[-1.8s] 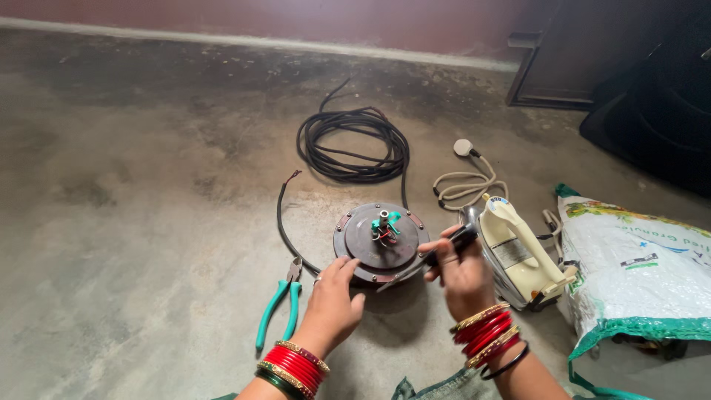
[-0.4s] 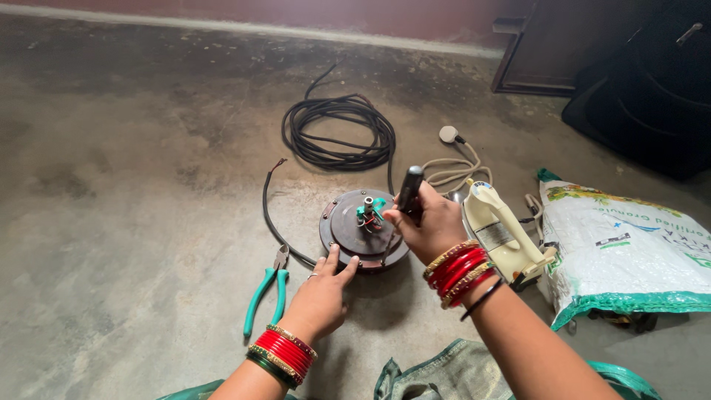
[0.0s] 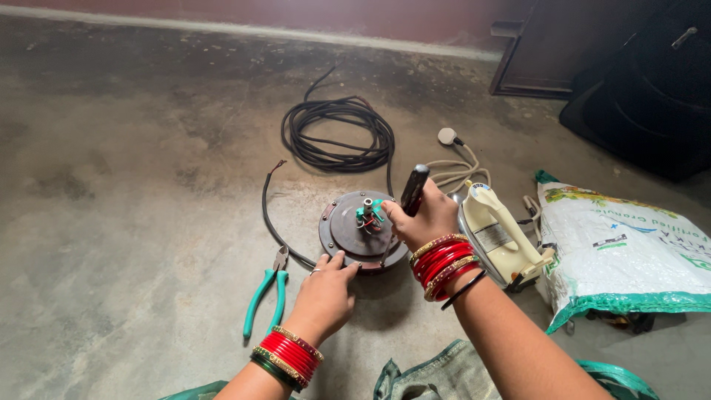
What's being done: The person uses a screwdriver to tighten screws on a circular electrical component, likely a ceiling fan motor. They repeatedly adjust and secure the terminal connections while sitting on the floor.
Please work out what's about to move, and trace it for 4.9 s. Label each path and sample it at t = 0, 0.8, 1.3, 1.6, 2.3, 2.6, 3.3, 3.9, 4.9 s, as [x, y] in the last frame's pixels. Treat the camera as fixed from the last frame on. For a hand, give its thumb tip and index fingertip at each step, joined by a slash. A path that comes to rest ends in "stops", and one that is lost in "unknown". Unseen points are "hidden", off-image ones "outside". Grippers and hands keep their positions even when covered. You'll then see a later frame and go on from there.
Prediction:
black-handled screwdriver: [403, 216] [391, 215] [386, 219] [378, 218] [393, 216] [398, 219] [395, 213] [394, 214] [385, 215]
left hand: [350, 296]/[357, 263] [372, 251]/[378, 232] [384, 243]/[387, 237] [376, 242]/[382, 235] [387, 242]/[390, 236] [389, 245]/[396, 233] [391, 230]/[394, 204] [391, 228]/[397, 203] [379, 222]/[383, 210]
right hand: [383, 201]/[407, 199] [389, 222]/[381, 208] [373, 227]/[385, 204] [374, 221]/[381, 204] [377, 209]/[393, 189] [383, 206]/[404, 188] [401, 198]/[407, 174] [393, 194]/[400, 172] [377, 194]/[390, 170]

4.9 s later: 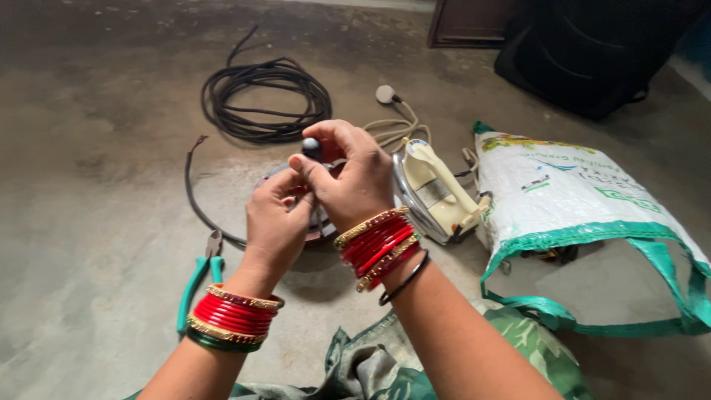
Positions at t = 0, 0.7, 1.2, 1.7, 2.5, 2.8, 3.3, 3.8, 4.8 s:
black-handled screwdriver: [314, 181] [314, 178] [319, 181] [320, 183] [318, 183] [318, 188] [322, 185] [325, 191] [325, 192]
left hand: [313, 190]/[316, 178] [315, 195]/[313, 180] [319, 193]/[321, 181] [320, 196]/[321, 178] [321, 194]/[328, 178] [325, 196]/[320, 182] [321, 195]/[327, 184] [324, 206]/[331, 187] [329, 206]/[336, 184]
right hand: [299, 158]/[310, 132] [306, 154]/[312, 129] [305, 161]/[312, 134] [311, 160]/[316, 136] [320, 155]/[311, 126] [305, 167]/[316, 140] [310, 166]/[311, 138] [323, 166]/[309, 139] [331, 167]/[324, 137]

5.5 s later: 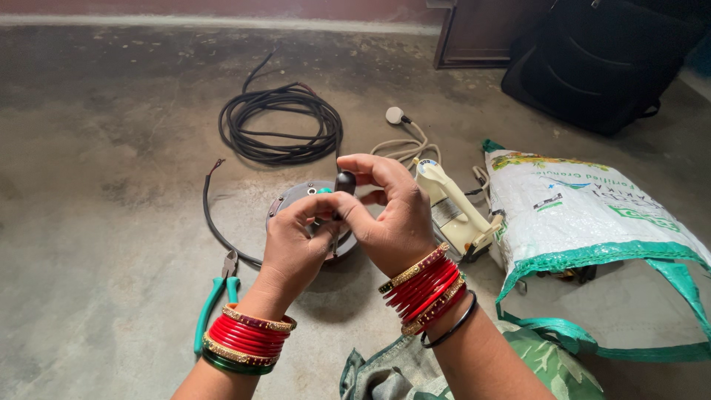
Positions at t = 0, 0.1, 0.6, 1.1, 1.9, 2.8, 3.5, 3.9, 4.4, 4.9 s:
left hand: [341, 221]/[341, 202] [345, 224]/[338, 212] [351, 228]/[341, 215] [338, 223]/[340, 202] [337, 227]/[343, 199] [333, 229]/[342, 210] [331, 228]/[339, 214] [335, 226]/[337, 211] [333, 227]/[340, 216] [341, 228]/[345, 221]

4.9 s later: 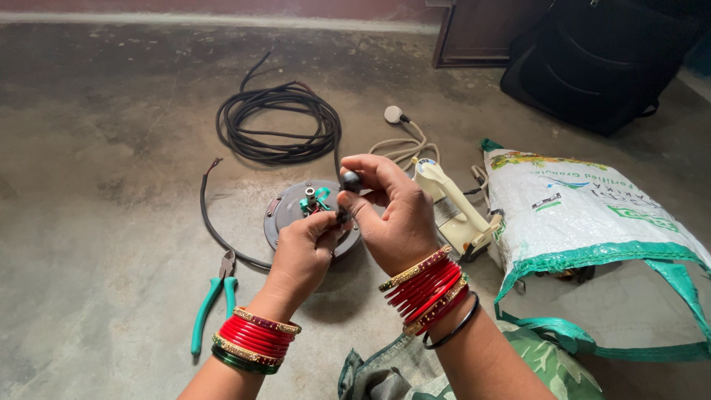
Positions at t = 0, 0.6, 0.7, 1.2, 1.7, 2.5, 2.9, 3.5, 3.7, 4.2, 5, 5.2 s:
black-handled screwdriver: [343, 212] [345, 212] [344, 211] [347, 212] [378, 222] [386, 231] [400, 224] [402, 234] [402, 235] [416, 235] [407, 229] [412, 230]
small dark screw: hidden hidden hidden hidden hidden [332, 242] [331, 240] [328, 220] [326, 217] [313, 209] [328, 256] [332, 268]
left hand: [341, 229]/[345, 222] [337, 232]/[344, 222] [340, 230]/[343, 223] [335, 235]/[340, 224] [316, 245]/[319, 233] [328, 247]/[328, 235] [327, 240]/[327, 237] [321, 219]/[328, 219] [316, 216]/[325, 217] [306, 207]/[316, 221] [352, 270]/[354, 263] [339, 288]/[343, 281]
right hand: [341, 194]/[346, 162] [345, 194]/[343, 164] [342, 196]/[341, 163] [352, 193]/[351, 161] [412, 201]/[423, 187] [426, 249]/[424, 250] [439, 242]/[437, 245] [437, 255]/[432, 254] [439, 259]/[431, 259] [441, 253]/[423, 265] [407, 251]/[398, 255] [407, 252]/[399, 253]

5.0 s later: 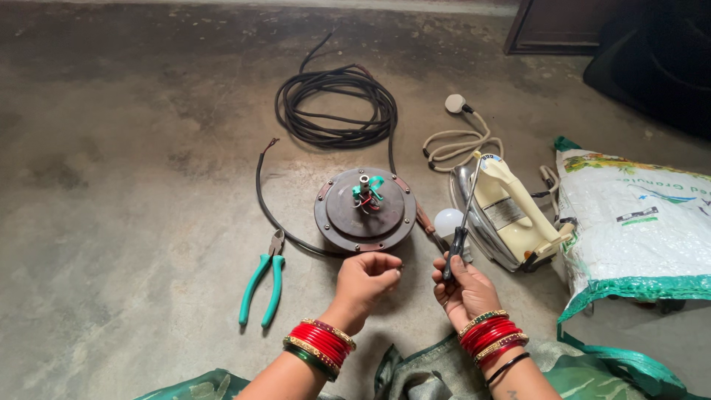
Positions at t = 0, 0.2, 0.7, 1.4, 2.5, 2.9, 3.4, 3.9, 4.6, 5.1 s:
black-handled screwdriver: [461, 231] [466, 233] [449, 237] [446, 239] [449, 226] [429, 227] [381, 216] [373, 221] stops
small dark screw: [373, 255] [376, 267] [381, 291] [378, 290] [380, 298] stops
left hand: [396, 271]/[399, 264] [381, 288]/[385, 281] [380, 297]/[383, 287] [374, 297]/[377, 283] [371, 260]/[358, 272] [352, 230]/[347, 202] [359, 240]/[373, 223] [363, 233]/[378, 222] [364, 234]/[376, 224] [364, 232]/[373, 214]
right hand: [459, 256]/[448, 258] [459, 256]/[448, 257] [445, 264]/[437, 265] [446, 265]/[437, 266] [465, 256]/[456, 250] [474, 231]/[474, 222] [380, 201]/[400, 190] [365, 209]/[386, 198] [360, 209]/[378, 195] [363, 205]/[383, 192]

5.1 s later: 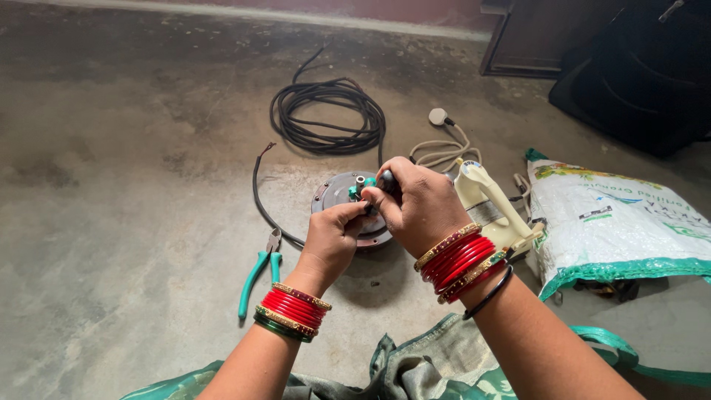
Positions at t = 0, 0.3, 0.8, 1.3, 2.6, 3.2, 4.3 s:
right hand: [368, 189]/[384, 179] [365, 188]/[382, 178] [375, 192]/[388, 180] [366, 188]/[375, 158] [364, 193]/[376, 164] [380, 184]/[370, 157] [380, 182]/[384, 159]

